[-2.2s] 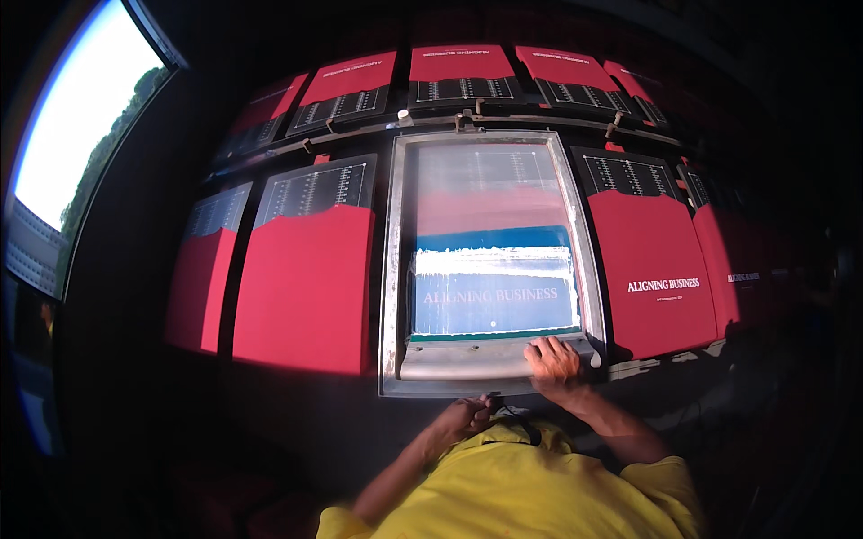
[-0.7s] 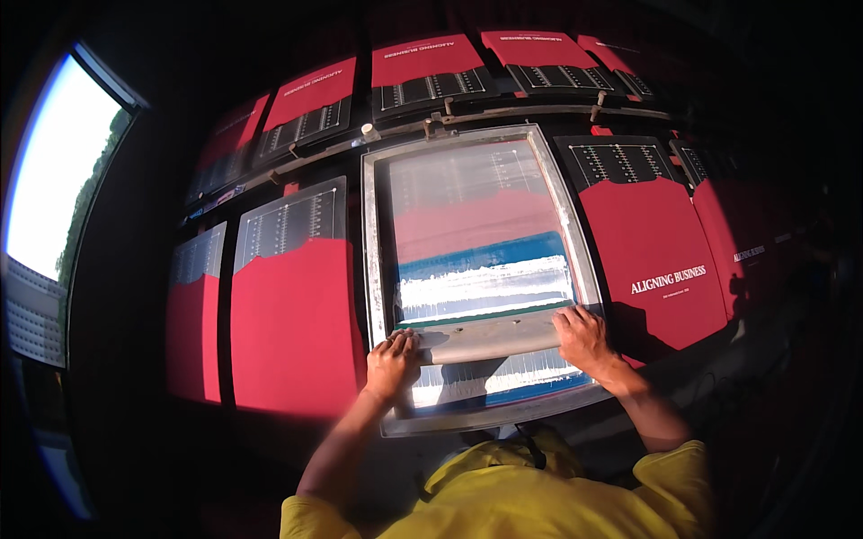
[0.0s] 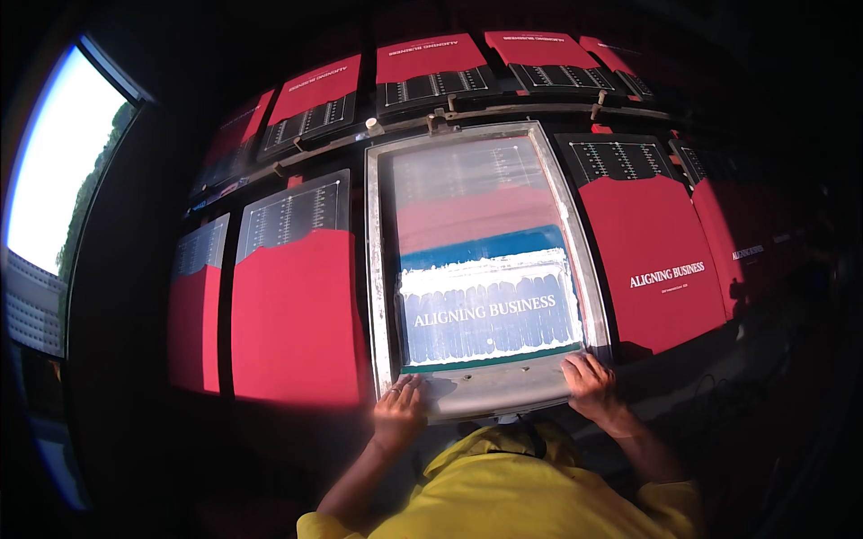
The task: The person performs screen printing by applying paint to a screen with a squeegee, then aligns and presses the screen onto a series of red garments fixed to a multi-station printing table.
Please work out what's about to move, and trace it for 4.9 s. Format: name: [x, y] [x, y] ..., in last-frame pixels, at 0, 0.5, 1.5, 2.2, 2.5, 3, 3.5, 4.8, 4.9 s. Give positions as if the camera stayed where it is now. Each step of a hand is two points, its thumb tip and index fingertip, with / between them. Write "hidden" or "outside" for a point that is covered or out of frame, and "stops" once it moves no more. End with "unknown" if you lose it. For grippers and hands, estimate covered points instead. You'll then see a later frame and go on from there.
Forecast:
aluminium-framed printing screen: [479, 259] [479, 259] [479, 259] [481, 252] [475, 255] [466, 256] [456, 256] [468, 265] [475, 258]
metal squeegee with green blade: [494, 384] [484, 295] [499, 386] [486, 387] [490, 388] [495, 391] [486, 381] [481, 386] [486, 389]
left hand: [414, 402]/[419, 384] [406, 309]/[411, 301] [429, 410]/[426, 384] [370, 367]/[374, 371] [370, 365]/[378, 370] [368, 389]/[376, 390] [356, 391]/[361, 392] [367, 393]/[365, 408] [362, 399]/[349, 392]
right hand: [572, 374]/[568, 365] [562, 287]/[559, 281] [540, 403]/[558, 372] [595, 317]/[595, 318] [599, 314]/[598, 324] [594, 316]/[590, 323] [575, 296]/[571, 305] [565, 302]/[561, 302] [564, 305]/[565, 300]

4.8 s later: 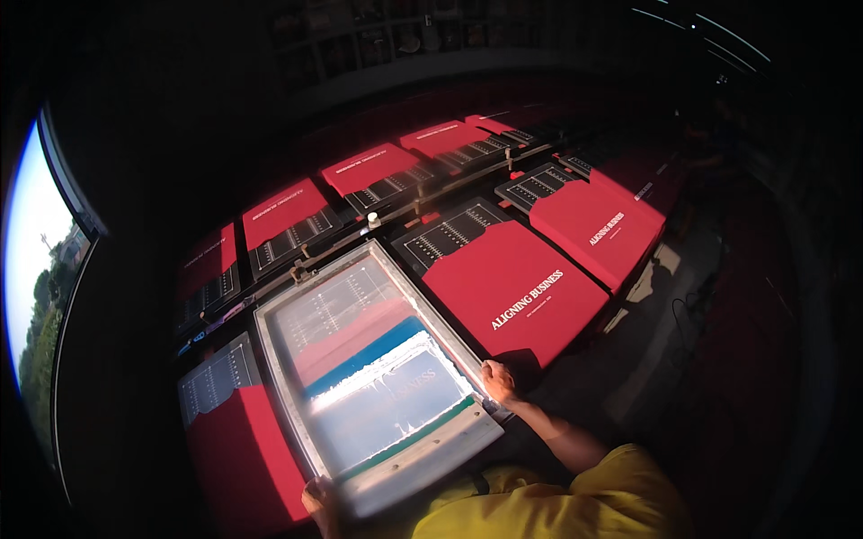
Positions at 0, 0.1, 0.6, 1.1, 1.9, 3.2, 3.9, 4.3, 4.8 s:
metal squeegee with green blade: [418, 457] [419, 458] [418, 459] [420, 451] [382, 383] [406, 452] [422, 460] [377, 395] [406, 446]
left hand: [320, 475]/[326, 489] [317, 480]/[308, 476] [437, 500]/[439, 506] [432, 476]/[451, 477] [437, 474]/[450, 484] [357, 487]/[357, 474] [366, 500]/[364, 482] [321, 433]/[325, 420] [350, 488]/[349, 470]
right hand: [485, 364]/[484, 366] [478, 368]/[479, 363] [455, 445]/[446, 424] [446, 443]/[429, 437] [406, 380]/[394, 369] [459, 423]/[442, 417] [484, 421]/[475, 416] [439, 365]/[433, 360] [471, 411]/[464, 407]

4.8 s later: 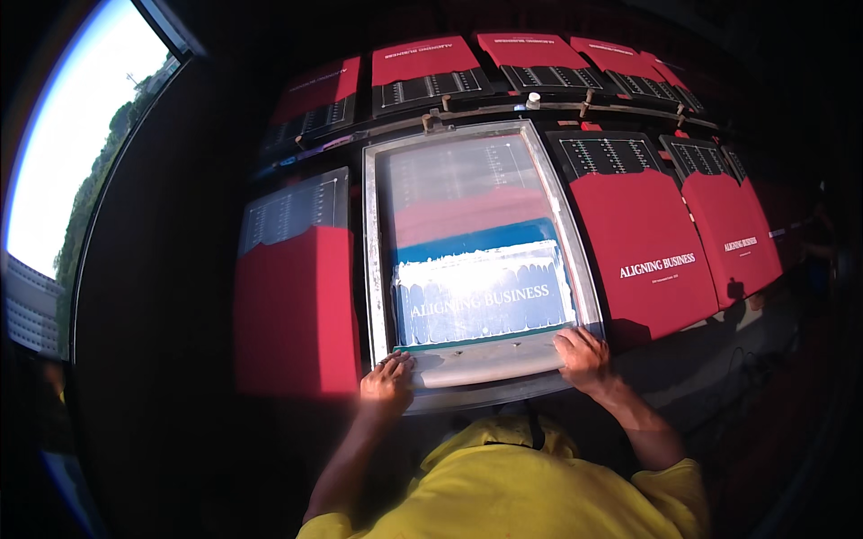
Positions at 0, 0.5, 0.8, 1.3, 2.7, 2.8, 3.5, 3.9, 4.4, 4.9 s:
aluminium-framed printing screen: [475, 253] [475, 253] [475, 253] [475, 253] [472, 253] [474, 253] [313, 290] [296, 287] stops
metal squeegee with green blade: [485, 360] [477, 303] [473, 272] [492, 377] [497, 376] [496, 381] [336, 406] [317, 390] [321, 393] [313, 392]
left hand: [401, 380]/[410, 362] [398, 319]/[405, 303] [390, 288]/[398, 281] [416, 399]/[424, 377] [380, 362]/[382, 360] [375, 364]/[376, 362] [246, 375]/[254, 373] [237, 364]/[245, 367] [241, 364]/[249, 365] [235, 364]/[240, 361]
right hand: [567, 353]/[563, 345] [555, 298]/[553, 292] [554, 270]/[551, 261] [565, 377]/[562, 358] [606, 301]/[606, 318] [605, 308]/[606, 321] [458, 353]/[458, 364] [422, 341]/[432, 343] [426, 342]/[433, 347] [415, 346]/[429, 339]

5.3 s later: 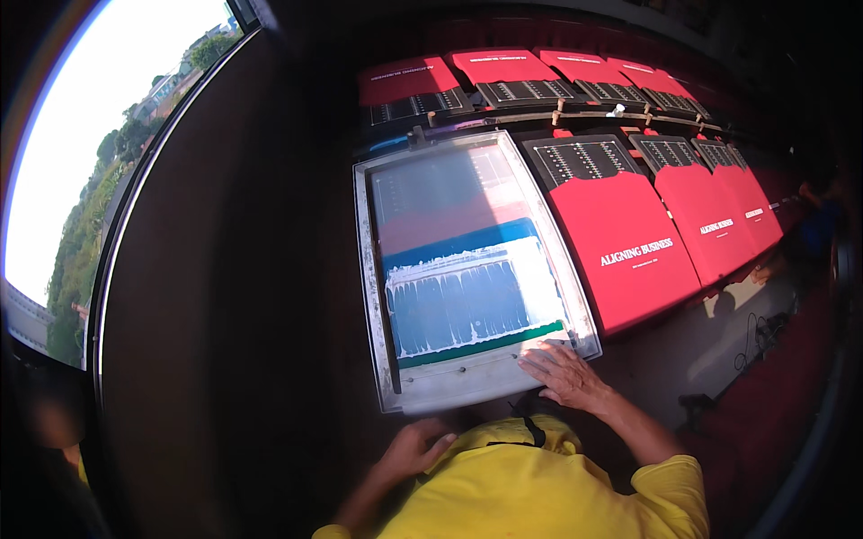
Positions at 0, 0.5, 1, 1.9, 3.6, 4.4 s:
metal squeegee with green blade: [485, 375] [483, 361] [489, 379] [477, 364] [482, 366] [475, 330]
left hand: [451, 442]/[450, 436] [469, 396]/[483, 403] [476, 399]/[480, 407] [419, 396]/[415, 373] [407, 384]/[413, 364] [399, 353]/[403, 334]
right hand: [544, 391]/[524, 363] [509, 357]/[500, 348] [519, 371]/[515, 368] [518, 360]/[501, 347] [557, 350]/[549, 335] [551, 320]/[543, 304]

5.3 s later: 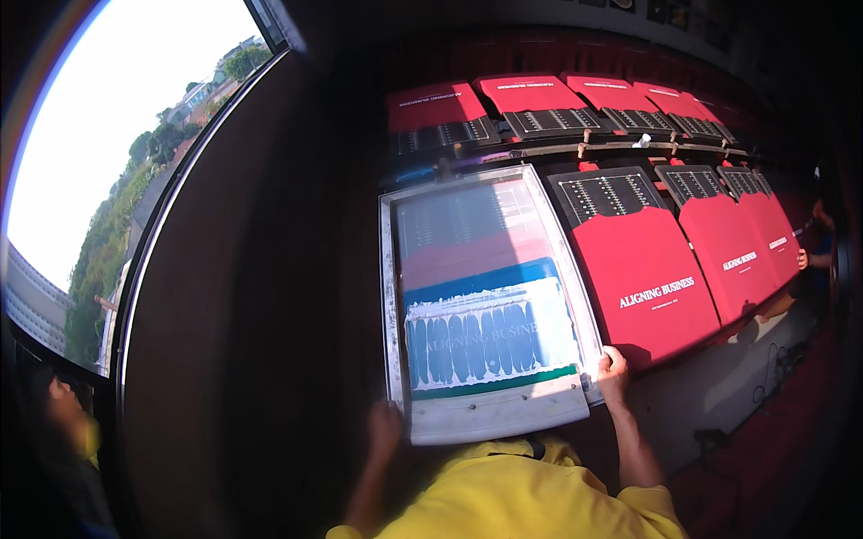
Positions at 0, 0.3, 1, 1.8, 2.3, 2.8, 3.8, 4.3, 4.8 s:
aluminium-framed printing screen: [480, 290] [483, 287] [557, 278] [707, 372] [710, 425] [718, 475] outside outside outside
metal squeegee with green blade: [499, 411] [497, 410] [553, 412] [631, 467] [607, 477] [633, 467] [557, 521] [551, 533] [551, 530]
left hand: [392, 404]/[390, 402] [384, 399]/[388, 405] [439, 380]/[443, 384] [609, 376]/[607, 373] [626, 368]/[622, 368] [685, 364]/[672, 366] [646, 515]/[643, 512] [639, 526]/[636, 522] [639, 518]/[639, 514]
right hand: [604, 355]/[603, 348] [601, 348]/[599, 343] [658, 362]/[656, 357] [694, 514]/[700, 509] outside outside outside outside outside

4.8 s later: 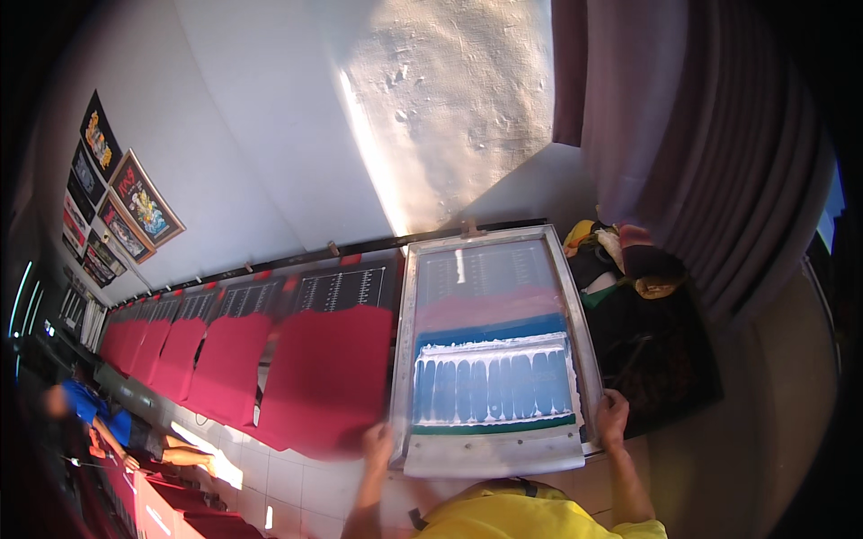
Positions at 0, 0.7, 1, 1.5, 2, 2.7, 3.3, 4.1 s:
metal squeegee with green blade: [495, 450] [491, 451] [495, 448] [495, 433] [497, 366] [497, 435] [492, 431] [491, 450]
left hand: [389, 425]/[388, 426] [400, 445]/[403, 447] [468, 485]/[475, 492] [484, 462]/[490, 473] [481, 468]/[485, 479] [482, 476]/[483, 483] [420, 443]/[421, 427] [416, 456]/[427, 442]
right hand: [605, 398]/[603, 392] [570, 422]/[575, 403] [523, 470]/[510, 449] [529, 442]/[521, 430] [517, 372]/[515, 364] [524, 437]/[522, 431] [532, 433]/[526, 422] [570, 448]/[565, 436]

